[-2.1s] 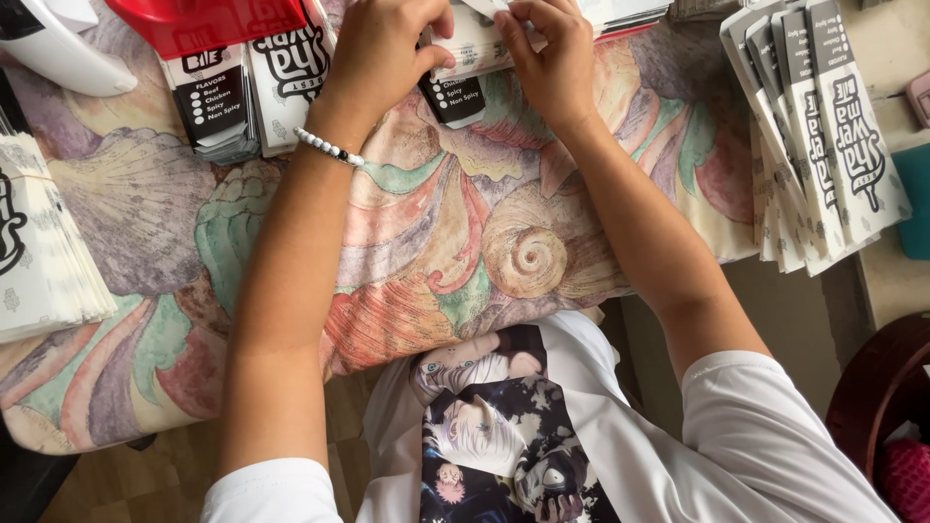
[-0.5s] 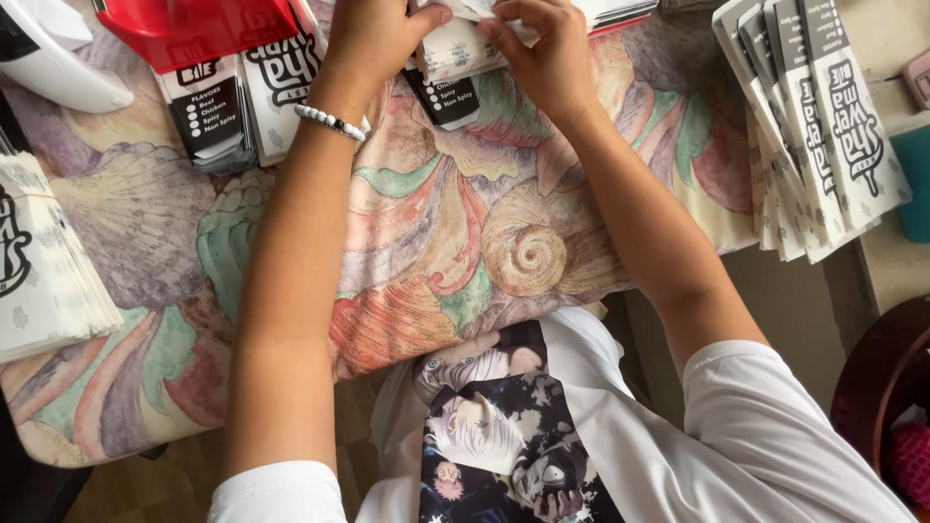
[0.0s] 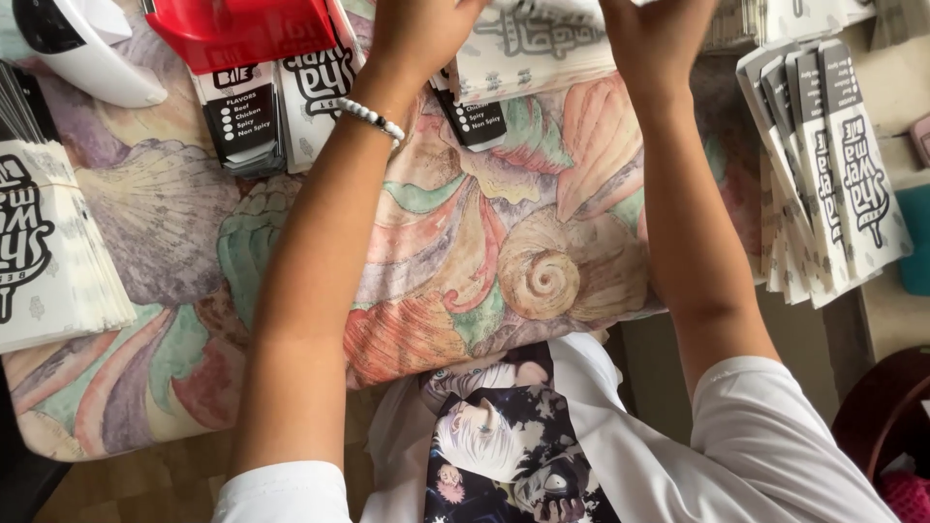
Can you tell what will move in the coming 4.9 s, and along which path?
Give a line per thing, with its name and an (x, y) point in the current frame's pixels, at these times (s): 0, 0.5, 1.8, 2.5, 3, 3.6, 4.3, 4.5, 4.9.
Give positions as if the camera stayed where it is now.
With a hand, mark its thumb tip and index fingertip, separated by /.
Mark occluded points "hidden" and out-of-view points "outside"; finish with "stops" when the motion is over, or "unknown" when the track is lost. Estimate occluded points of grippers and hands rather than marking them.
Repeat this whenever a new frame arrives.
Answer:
printed shawarma paper wrapper: (522, 41) (529, 20) (523, 125) (529, 103) (523, 107) (525, 107) (507, 110) (508, 111) (541, 166)

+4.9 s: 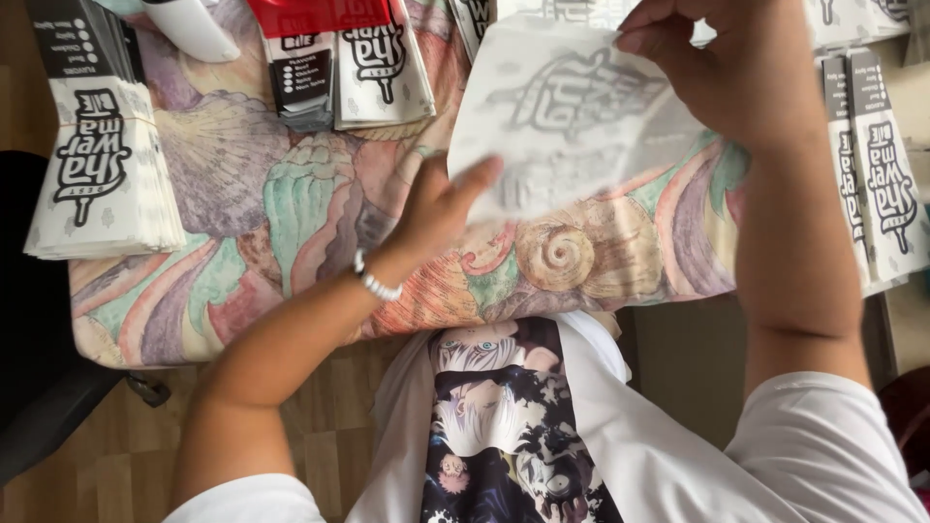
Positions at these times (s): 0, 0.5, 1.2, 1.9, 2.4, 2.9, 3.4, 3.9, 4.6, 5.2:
printed shawarma paper wrapper: (570, 119) (551, 232) (541, 232) (544, 228) (542, 231) (543, 231) (544, 231) (551, 234) (560, 231) (559, 231)
left hand: (498, 164)/(496, 192) (489, 152)/(492, 119) (481, 149)/(485, 143) (477, 144)/(482, 141) (473, 140)/(493, 143) (485, 144)/(465, 161) (466, 152)/(430, 160) (495, 187)/(517, 151) stops
right hand: (630, 30)/(626, 44) (548, 159)/(547, 160) (547, 154)/(544, 156) (555, 156)/(543, 158) (554, 169)/(527, 151) (553, 163)/(520, 157) (555, 164)/(506, 154) (549, 168)/(517, 158) (641, 165)/(625, 167) (653, 180)/(612, 170)

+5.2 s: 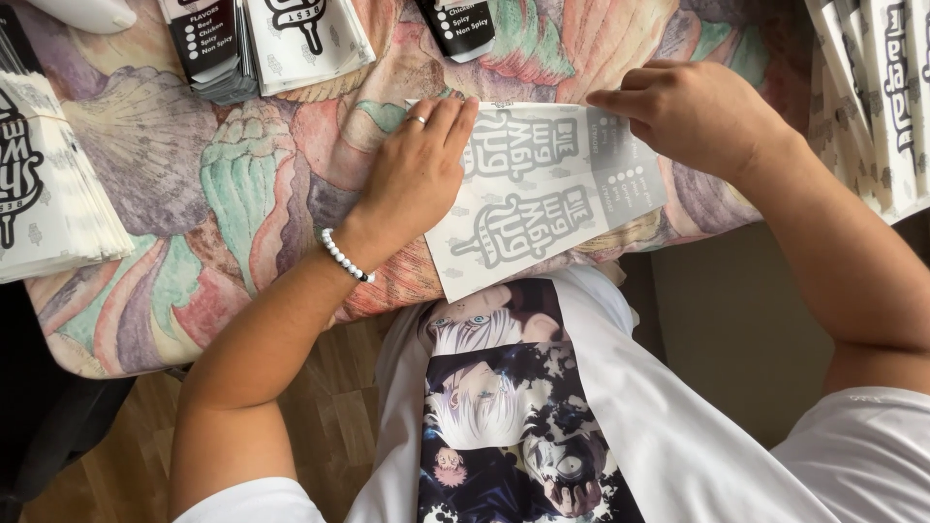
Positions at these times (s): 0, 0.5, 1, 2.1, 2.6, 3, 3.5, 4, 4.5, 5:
printed shawarma paper wrapper: (535, 186) (534, 188) (534, 189) (523, 198) (523, 189) (516, 202) (513, 192) (520, 190) (516, 196) (524, 193)
left hand: (449, 149)/(471, 100) (481, 156)/(502, 99) (481, 156)/(505, 104) (488, 156)/(496, 104) (471, 150)/(484, 102) (462, 146)/(483, 108) (450, 139)/(475, 108) (449, 134)/(477, 106) (457, 132)/(476, 110) (552, 151)/(535, 98)
right hand: (643, 110)/(593, 104) (646, 112)/(574, 104) (632, 109)/(550, 100) (508, 131)/(500, 102) (624, 130)/(612, 110) (507, 125)/(506, 127) (534, 128)/(533, 133) (617, 119)/(614, 128) (554, 123)/(553, 129) (648, 120)/(626, 118)

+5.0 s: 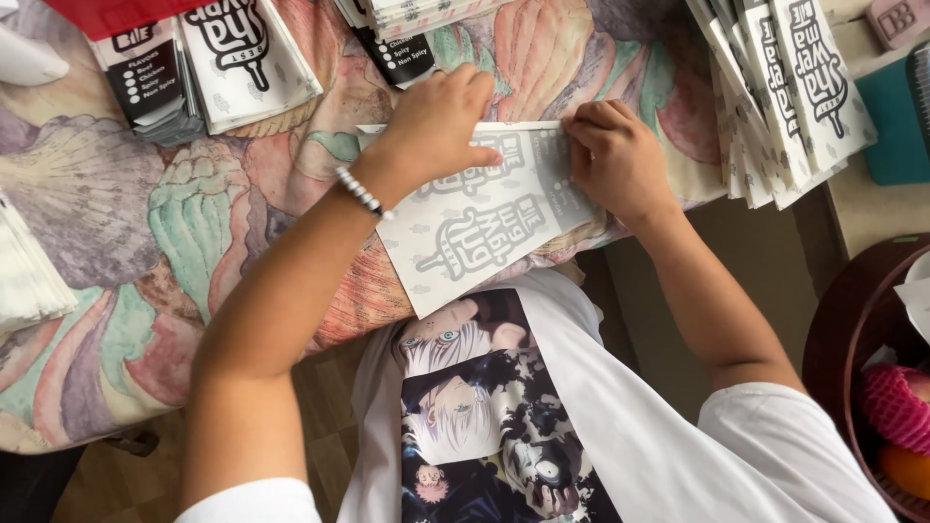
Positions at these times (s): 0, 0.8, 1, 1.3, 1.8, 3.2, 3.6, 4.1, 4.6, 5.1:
printed shawarma paper wrapper: (480, 206) (513, 54) (491, 36) (504, 62) (509, 134) (510, 148) stops
left hand: (500, 165)/(478, 118) (441, 76)/(426, 85) (427, 73)/(423, 41) (446, 150)/(431, 102) (406, 127)/(386, 95) (409, 188)/(408, 201) (405, 183)/(406, 198) (402, 182)/(408, 192) (410, 182)/(411, 195) (415, 188)/(417, 189)
right hand: (582, 130)/(562, 129) (577, 123)/(567, 49) (563, 91)/(551, 36) (589, 49)/(591, 56) (506, 62)/(508, 57) (468, 211)/(464, 209) (458, 182)/(459, 184) (484, 183)/(480, 187) (497, 182)/(495, 184) (502, 183)/(504, 183)

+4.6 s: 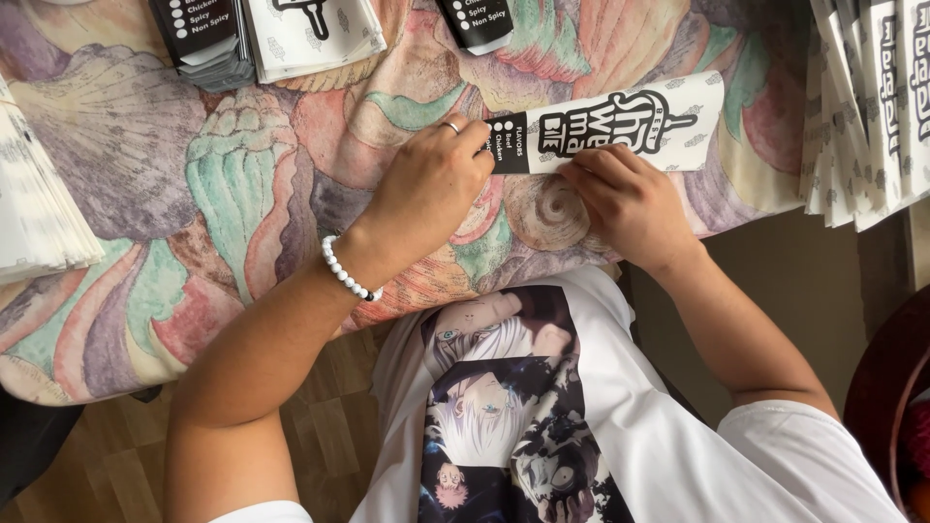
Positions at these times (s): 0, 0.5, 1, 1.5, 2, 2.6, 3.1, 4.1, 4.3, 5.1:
left hand: (477, 163)/(475, 177) (484, 170)/(485, 172) (482, 160)/(489, 164) (473, 157)/(490, 159) (483, 161)/(493, 165) (492, 164)/(487, 174) (480, 165)/(492, 169) (504, 185)/(545, 165) (496, 187)/(543, 154) (495, 164)/(536, 160)
right hand: (573, 173)/(569, 175) (579, 176)/(578, 175) (594, 175)/(588, 178) (639, 172)/(629, 171) (664, 175)/(653, 176) (656, 172)/(648, 166) (561, 144)/(538, 111) (642, 119)/(639, 122) (589, 179)/(583, 173) (666, 169)/(662, 179)

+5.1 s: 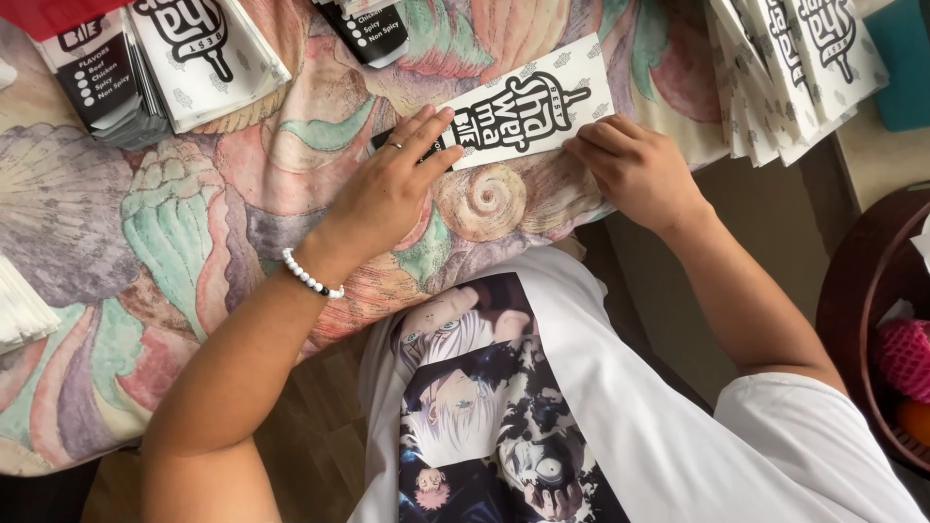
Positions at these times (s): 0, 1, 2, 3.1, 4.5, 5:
left hand: (416, 170)/(455, 158) (445, 172)/(466, 150) (429, 177)/(472, 152) (428, 174)/(485, 165) (424, 170)/(448, 131) (422, 171)/(445, 131)
right hand: (581, 144)/(582, 154) (495, 120)/(470, 98) (576, 147)/(567, 148) (584, 172)/(545, 147) unknown

